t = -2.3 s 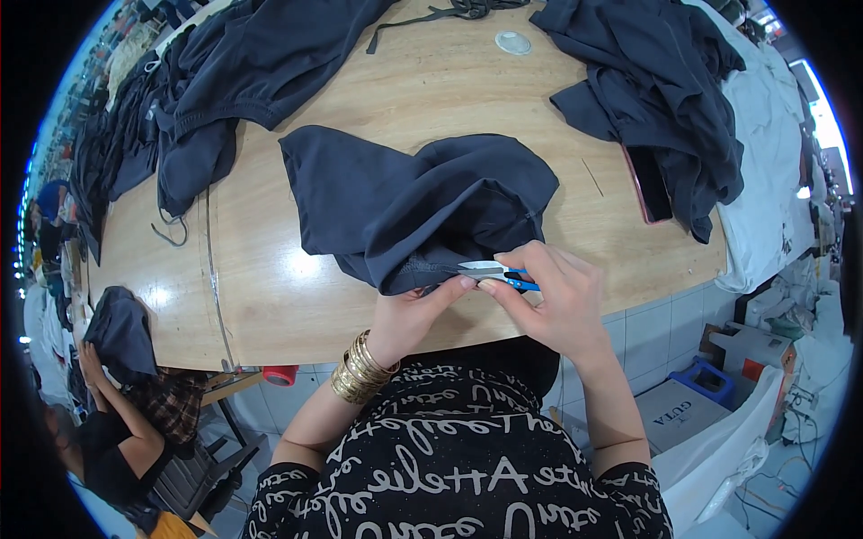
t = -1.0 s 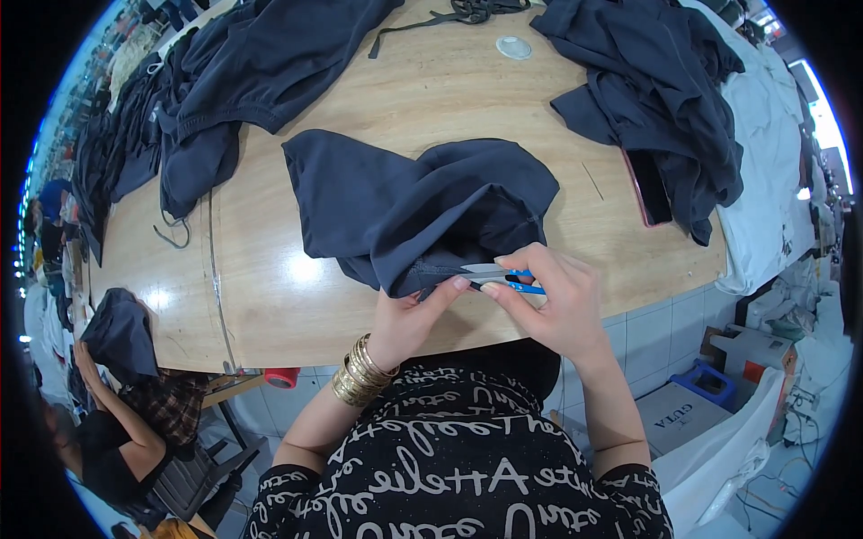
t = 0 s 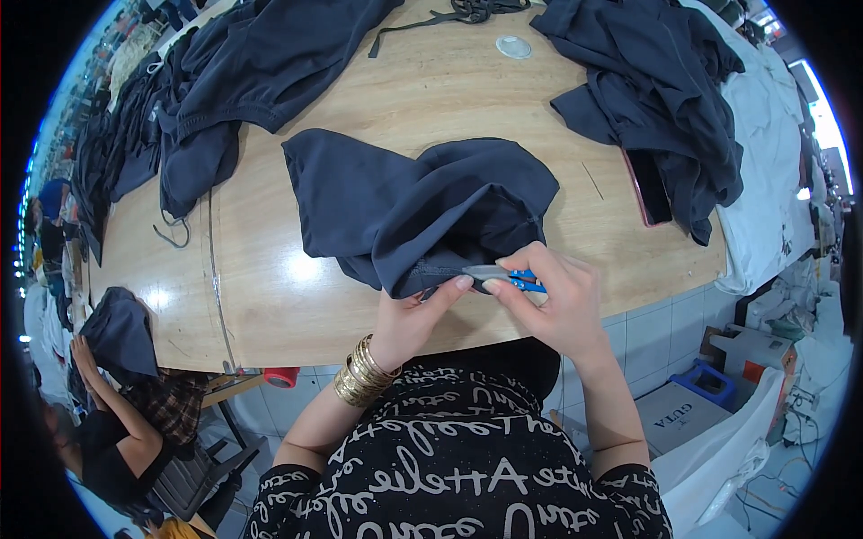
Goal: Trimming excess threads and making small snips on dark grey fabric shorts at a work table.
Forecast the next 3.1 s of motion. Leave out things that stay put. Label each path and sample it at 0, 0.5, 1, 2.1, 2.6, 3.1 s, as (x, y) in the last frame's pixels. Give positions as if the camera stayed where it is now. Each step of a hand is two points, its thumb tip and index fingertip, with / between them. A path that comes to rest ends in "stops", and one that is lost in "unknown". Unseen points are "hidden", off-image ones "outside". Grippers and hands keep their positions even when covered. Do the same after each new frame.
left hand: (462, 287)/(461, 268) (455, 278)/(458, 261) (456, 284)/(455, 260) (457, 285)/(454, 258) (457, 287)/(452, 258) (458, 286)/(451, 251)

